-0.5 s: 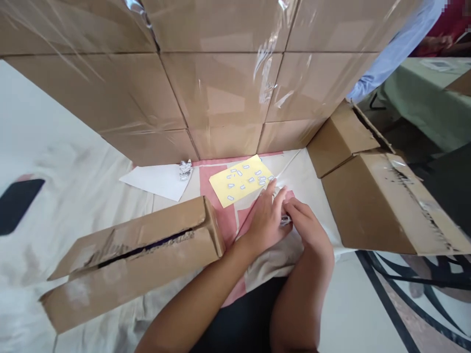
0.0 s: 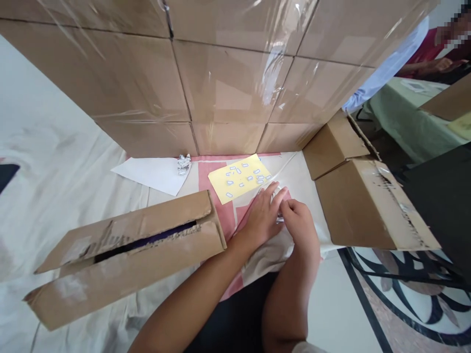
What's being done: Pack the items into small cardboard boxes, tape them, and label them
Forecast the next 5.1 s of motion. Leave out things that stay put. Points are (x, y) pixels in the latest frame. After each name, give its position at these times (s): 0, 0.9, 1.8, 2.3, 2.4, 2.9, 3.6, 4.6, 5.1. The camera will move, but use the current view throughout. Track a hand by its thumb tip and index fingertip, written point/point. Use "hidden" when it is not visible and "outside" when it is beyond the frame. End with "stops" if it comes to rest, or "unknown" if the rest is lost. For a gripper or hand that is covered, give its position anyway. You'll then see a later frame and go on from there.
long brown cardboard box with torn seam: (132, 255) (132, 255) (132, 255) (132, 255) (132, 255) (132, 255) (132, 255) (126, 265) (127, 262)
strip of clear tape: hidden hidden hidden (293, 241) (290, 263) (226, 300) outside (104, 250) (107, 250)
left hand: (282, 216)/(287, 189) (279, 216)/(287, 188) (281, 217)/(289, 192) (282, 240)/(296, 228) (287, 272)/(292, 256) outside unknown
right hand: (281, 202)/(284, 216) (280, 219)/(285, 236) (279, 224)/(283, 238) (308, 264)/(296, 269) (294, 281)/(284, 288) (223, 303)/(222, 317) (195, 312)/(184, 308) (157, 253)/(146, 208) (157, 252)/(147, 215)

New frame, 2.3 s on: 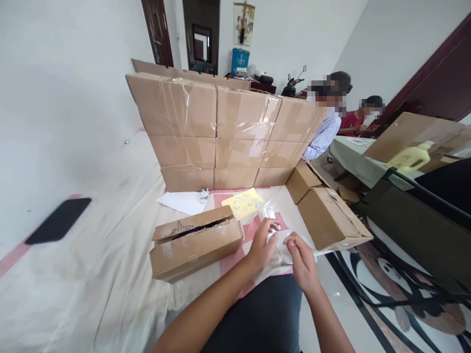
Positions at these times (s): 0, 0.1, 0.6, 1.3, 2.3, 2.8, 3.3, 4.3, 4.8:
strip of clear tape: (282, 233) (281, 243) (245, 260) (219, 268) (169, 242) stops
left hand: (275, 233)/(282, 224) (279, 246)/(281, 237) (244, 267)/(246, 267) (208, 290)/(208, 294) (172, 247)/(170, 239) (176, 237)/(173, 224) (173, 233)/(170, 224) (172, 229)/(172, 220) (172, 230)/(172, 220)
right hand: (290, 240)/(286, 248) (283, 247)/(279, 256) (246, 262)/(246, 272) (236, 252)/(232, 246) (206, 237)/(203, 211) (206, 237)/(201, 216) (206, 237)/(203, 222) (254, 199)/(256, 195) (258, 203)/(261, 200)

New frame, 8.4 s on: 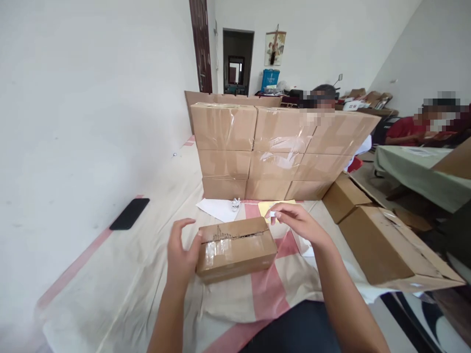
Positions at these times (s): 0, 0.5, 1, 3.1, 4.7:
small blue-bordered white label: (273, 214) (299, 224) (302, 230) (299, 232) (294, 228)
left hand: (201, 232)/(196, 227) (298, 227)/(299, 219) (291, 227)/(298, 232) unknown
right hand: (274, 213)/(270, 220) (303, 221)/(303, 228) (304, 228)/(301, 230) (298, 229)/(299, 232) (297, 230)/(297, 224)

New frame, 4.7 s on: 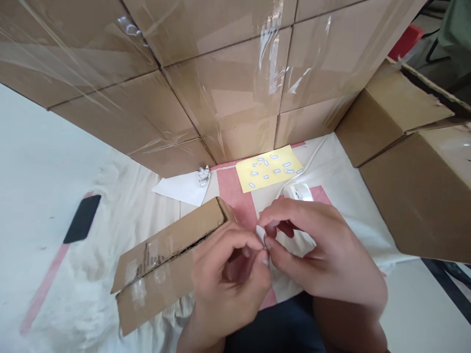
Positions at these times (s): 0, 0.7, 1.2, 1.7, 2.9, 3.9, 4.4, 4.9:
small blue-bordered white label: (261, 236) (251, 239) (250, 241) (250, 243) (260, 244) (263, 233) (266, 230) (269, 226)
left hand: (264, 251)/(263, 256) (249, 249)/(243, 263) stops
right hand: (269, 238)/(263, 238) (262, 246)/(258, 265) (265, 251)/(263, 270) (266, 252)/(260, 268) (271, 246)/(272, 256) (270, 232)/(276, 244) (273, 226)/(278, 238) (277, 224)/(283, 234)

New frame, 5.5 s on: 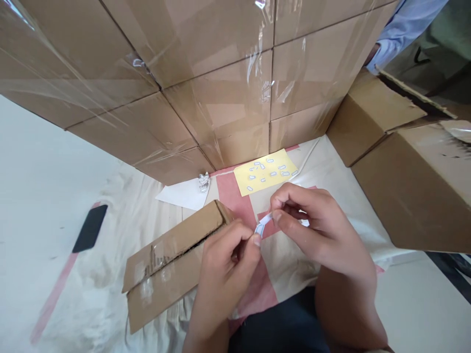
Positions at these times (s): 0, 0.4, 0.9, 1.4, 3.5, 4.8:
long brown cardboard box with torn seam: (180, 265) (180, 265) (180, 265) (180, 265) (181, 260) (188, 276)
small blue-bordered white label: (266, 219) (295, 189) (314, 177) (315, 180) (238, 227) hidden
small blue-bordered white label: (259, 230) (270, 230) (270, 182) (247, 177) (241, 178) hidden
left hand: (254, 235)/(251, 257) (261, 244)/(254, 264) (258, 190)/(247, 189) (246, 182)/(237, 183) (166, 275)/(168, 250) (164, 272)/(182, 246)
right hand: (275, 214)/(280, 223) (301, 198)/(308, 206) (318, 189)/(325, 192) (320, 185)/(327, 192) (243, 230)/(234, 232) (241, 312)/(245, 218)

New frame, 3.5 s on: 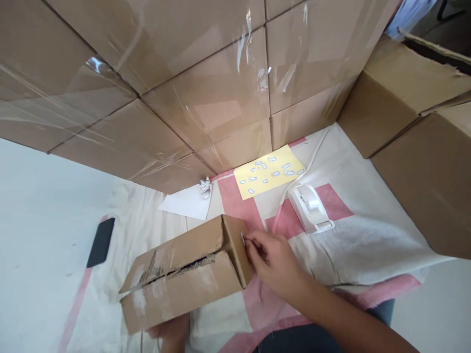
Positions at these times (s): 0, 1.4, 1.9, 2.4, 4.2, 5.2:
long brown cardboard box with torn seam: (188, 275) (194, 295) hidden outside hidden hidden
pink and white wet wipes pack: hidden (131, 181) (131, 181) (131, 181) hidden (116, 187)
small cardboard box with loose flaps: hidden (98, 164) (98, 164) (98, 164) (125, 141) (121, 165)
left hand: (173, 291)/(175, 260) (170, 289)/(188, 257) (160, 309)/(191, 258) (158, 306)/(188, 261) (150, 165)/(151, 162) (107, 187)/(111, 188)
right hand: (249, 242)/(240, 244) (253, 338)/(250, 232) unknown

